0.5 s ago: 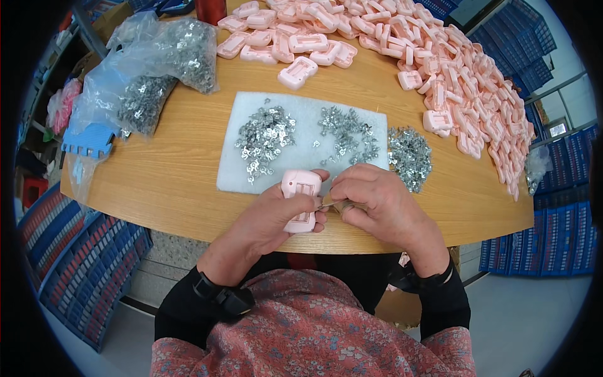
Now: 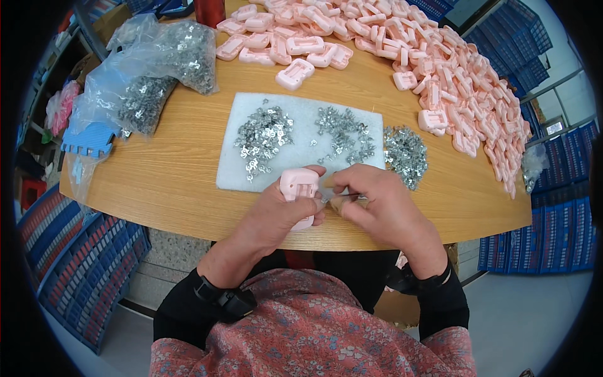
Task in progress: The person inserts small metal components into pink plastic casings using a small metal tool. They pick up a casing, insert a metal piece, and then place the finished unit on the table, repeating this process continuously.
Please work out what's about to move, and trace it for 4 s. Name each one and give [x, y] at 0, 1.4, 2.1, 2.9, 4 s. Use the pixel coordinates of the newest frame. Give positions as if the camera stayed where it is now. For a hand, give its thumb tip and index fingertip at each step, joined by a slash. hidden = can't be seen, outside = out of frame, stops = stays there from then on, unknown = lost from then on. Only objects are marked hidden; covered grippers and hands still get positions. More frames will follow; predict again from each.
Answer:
pink plastic casing: [300, 198] [298, 208] [301, 212] [315, 220] [286, 208]
small thin metal tool: [349, 195] [326, 191] [331, 186] [341, 173] [339, 188]
left hand: [319, 203]/[322, 175] [287, 172]/[319, 185] [291, 175]/[323, 201] [312, 208]/[321, 184] [290, 188]/[313, 189]
right hand: [343, 204]/[338, 189] [319, 199]/[319, 187] [322, 194]/[319, 181] [325, 191]/[321, 194] [316, 203]/[319, 194]

